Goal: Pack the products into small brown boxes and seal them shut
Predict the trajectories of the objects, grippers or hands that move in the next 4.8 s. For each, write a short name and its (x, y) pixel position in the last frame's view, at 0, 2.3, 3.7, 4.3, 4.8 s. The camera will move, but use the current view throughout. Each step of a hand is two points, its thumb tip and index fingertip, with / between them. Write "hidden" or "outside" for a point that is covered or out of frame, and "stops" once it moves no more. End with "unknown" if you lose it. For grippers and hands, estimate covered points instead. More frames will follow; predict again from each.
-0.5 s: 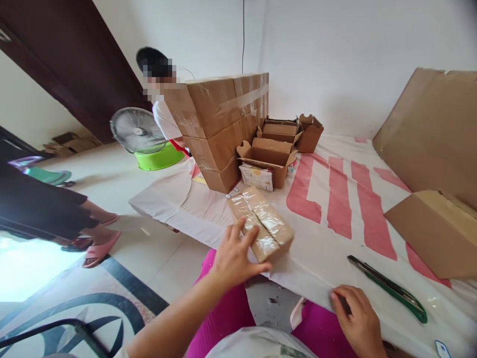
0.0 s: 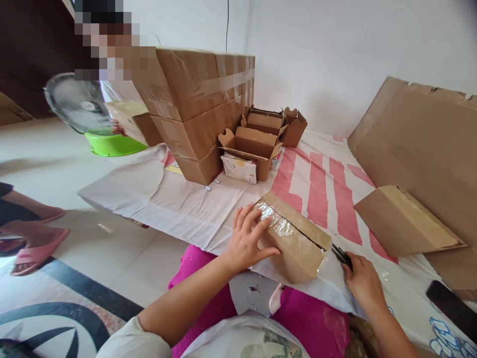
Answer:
small brown cardboard box: (292, 239) (303, 247) stops
green utility knife: (343, 259) hidden (367, 272) stops
left hand: (278, 252)/(270, 221) (258, 255)/(272, 256) (263, 285)/(260, 288) (280, 296)/(279, 301) (271, 261)/(278, 250)
right hand: (347, 262)/(345, 253) (352, 265)/(344, 246) (306, 316)/(307, 306) (399, 314)/(404, 327) (359, 284)/(362, 270)

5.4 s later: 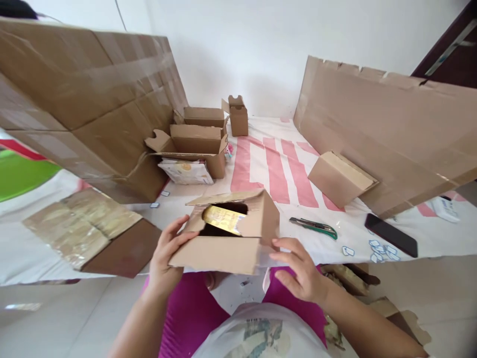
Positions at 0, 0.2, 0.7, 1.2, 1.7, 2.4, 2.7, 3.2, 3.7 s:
small brown cardboard box: (227, 231) (256, 250) (267, 243) (265, 235) (268, 233) (259, 228) (243, 220) (196, 187) (183, 137)
yellow snack box: (224, 220) (256, 235) (264, 237) (264, 230) (266, 224) (322, 179) (340, 192) (299, 219) (272, 236)
left hand: (195, 245)/(200, 234) (220, 264)/(227, 247) (221, 268)/(239, 249) (215, 280)/(224, 245) (242, 275)/(242, 234) (220, 223)/(215, 237) (211, 215)/(202, 229) (160, 197)/(161, 193) (227, 231)/(222, 219)
right hand: (280, 269)/(272, 253) (312, 237)/(305, 233) (287, 250)/(282, 239) (292, 237)/(293, 205) (276, 238)/(275, 223) (359, 195)/(349, 184) (380, 206)/(360, 194) (328, 220)/(322, 207) (284, 245)/(292, 219)

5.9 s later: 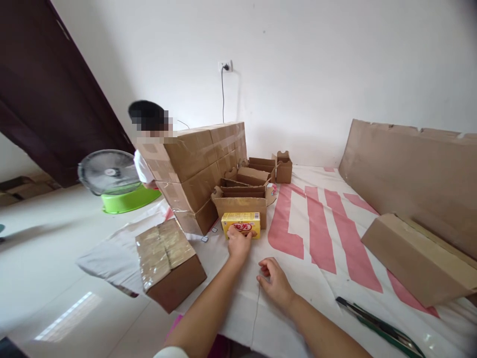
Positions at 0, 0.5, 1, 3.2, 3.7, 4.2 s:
yellow snack box: (241, 225) (248, 211) (251, 202) stops
small brown cardboard box: (170, 265) (170, 265) (170, 265) hidden hidden (285, 291)
small brown taped box with label: hidden hidden (118, 237) (135, 244) (189, 250) (189, 250)
left hand: (251, 231)/(236, 226) (256, 216)/(243, 213) (256, 207)/(250, 204) (136, 257)/(131, 244) (232, 286)/(227, 265) (269, 351)/(238, 268)

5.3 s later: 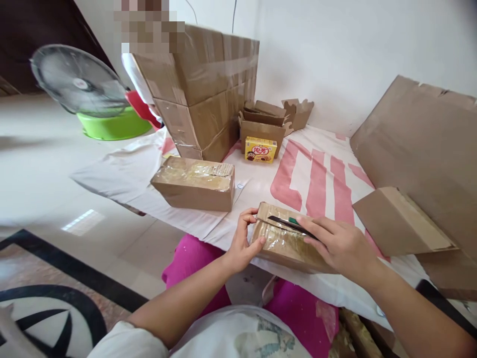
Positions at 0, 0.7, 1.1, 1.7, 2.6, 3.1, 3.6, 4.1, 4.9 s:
green utility knife: (294, 226) (323, 240) (316, 234) (358, 257) hidden hidden (344, 261) stops
small brown cardboard box: (292, 242) (297, 241) (295, 241) (296, 241) (303, 256) (302, 247) (279, 227) (281, 232) (295, 250)
small green and white carton: hidden hidden hidden hidden (287, 248) (289, 244) (282, 234) (286, 240) (290, 253)
left hand: (263, 238)/(256, 223) (263, 236)/(259, 222) (265, 236)/(266, 221) (268, 235)/(273, 218) (264, 289)/(269, 274) (265, 255)/(276, 245) (256, 228)/(258, 227) (258, 238)/(262, 238) (252, 265)/(272, 268)
right hand: (310, 235)/(299, 220) (360, 248)/(329, 240) (347, 241)/(316, 232) (397, 267)/(364, 254) unknown

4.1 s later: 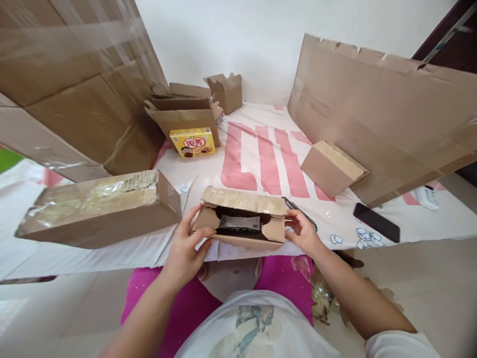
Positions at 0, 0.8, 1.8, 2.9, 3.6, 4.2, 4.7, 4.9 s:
small brown cardboard box: (241, 218) (253, 230) (258, 206) (208, 161) (193, 153) stops
small green and white carton: (240, 225) (237, 239) hidden (263, 248) (262, 178) (234, 194) (217, 182) (208, 175)
left hand: (210, 236)/(214, 234) (216, 264)/(229, 259) (220, 246)/(233, 221) (206, 201)/(207, 177) (258, 176)/(251, 162) (234, 195)/(221, 179) (210, 176)/(198, 169) (206, 172)/(193, 165)
right hand: (284, 230)/(286, 215) (265, 252)/(254, 229) (251, 220)/(249, 220) (271, 243)/(268, 226) (266, 178)/(267, 167) (238, 194)/(242, 176) (219, 179)/(221, 164) (214, 176)/(218, 164)

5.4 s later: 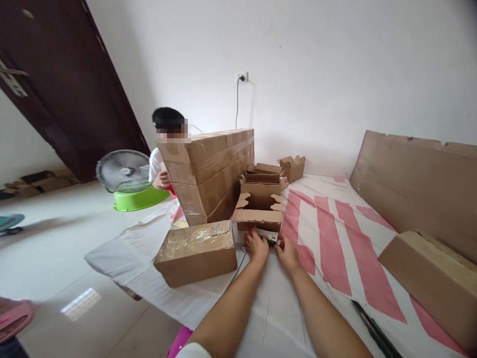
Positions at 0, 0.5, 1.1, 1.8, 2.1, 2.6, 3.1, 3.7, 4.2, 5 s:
small brown taped box with label: (197, 254) (197, 254) (197, 254) (201, 249) (246, 236) (250, 238) (300, 293) (305, 296) (304, 297) (304, 316)
small green and white carton: (267, 238) (254, 230) (251, 217) (251, 223) stops
small brown taped box: hidden hidden (150, 236) (150, 236) (150, 236) (150, 236) (150, 236) (144, 243) (158, 251) (177, 287)
left hand: (263, 236)/(255, 226) (266, 236)/(254, 225) (262, 221)/(254, 212) (150, 265)/(159, 261) (228, 274)/(226, 272) (264, 272)/(226, 248) (265, 346)/(253, 269) (179, 245)/(159, 231) (140, 276)/(140, 264) (264, 350)/(268, 323)
right hand: (276, 245)/(277, 231) (274, 248)/(269, 237) (273, 246)/(270, 243) (260, 261)/(266, 246) (255, 272)/(262, 250) (278, 287)/(277, 277) (355, 306)/(343, 282) (357, 344)/(353, 330) (358, 348)/(354, 335) (373, 330)/(369, 315)

